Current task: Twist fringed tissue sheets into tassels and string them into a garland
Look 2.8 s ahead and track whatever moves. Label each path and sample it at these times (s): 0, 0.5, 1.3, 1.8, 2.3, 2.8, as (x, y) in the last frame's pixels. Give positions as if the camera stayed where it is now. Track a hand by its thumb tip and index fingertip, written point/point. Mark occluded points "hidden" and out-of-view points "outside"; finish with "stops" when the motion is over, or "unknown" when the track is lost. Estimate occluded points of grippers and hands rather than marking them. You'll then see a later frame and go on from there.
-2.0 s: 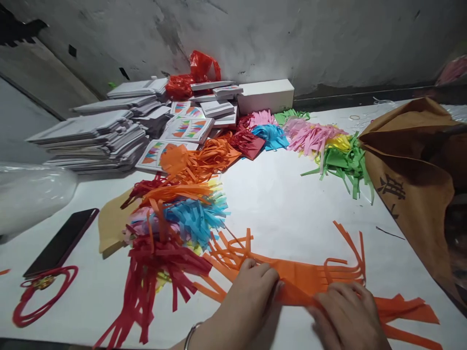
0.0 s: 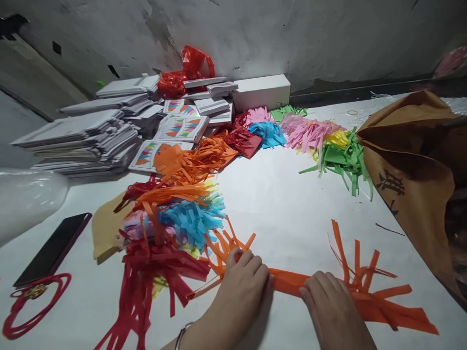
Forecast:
left hand: (264, 273)/(264, 286) (266, 269)/(265, 281) (268, 277)/(270, 286) (271, 285)/(276, 291) (272, 282)/(274, 291) (280, 288)/(280, 292)
right hand: (310, 289)/(308, 303) (302, 293)/(290, 284) (316, 280)/(314, 289) (292, 288)/(284, 296) (313, 294)/(301, 294) (313, 296)/(295, 291)

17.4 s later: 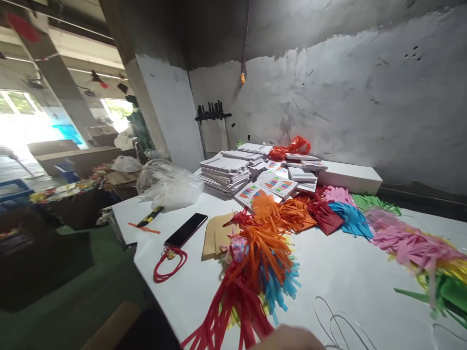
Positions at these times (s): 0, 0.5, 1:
orange fringed tissue sheet: (264, 248) (264, 265) (222, 276)
white ribbon string: (339, 328) (339, 328) (310, 303)
bunch of multicolored tassels: (252, 280) (251, 284) (235, 296)
left hand: outside (246, 258)/(265, 256) (206, 318)/(217, 286)

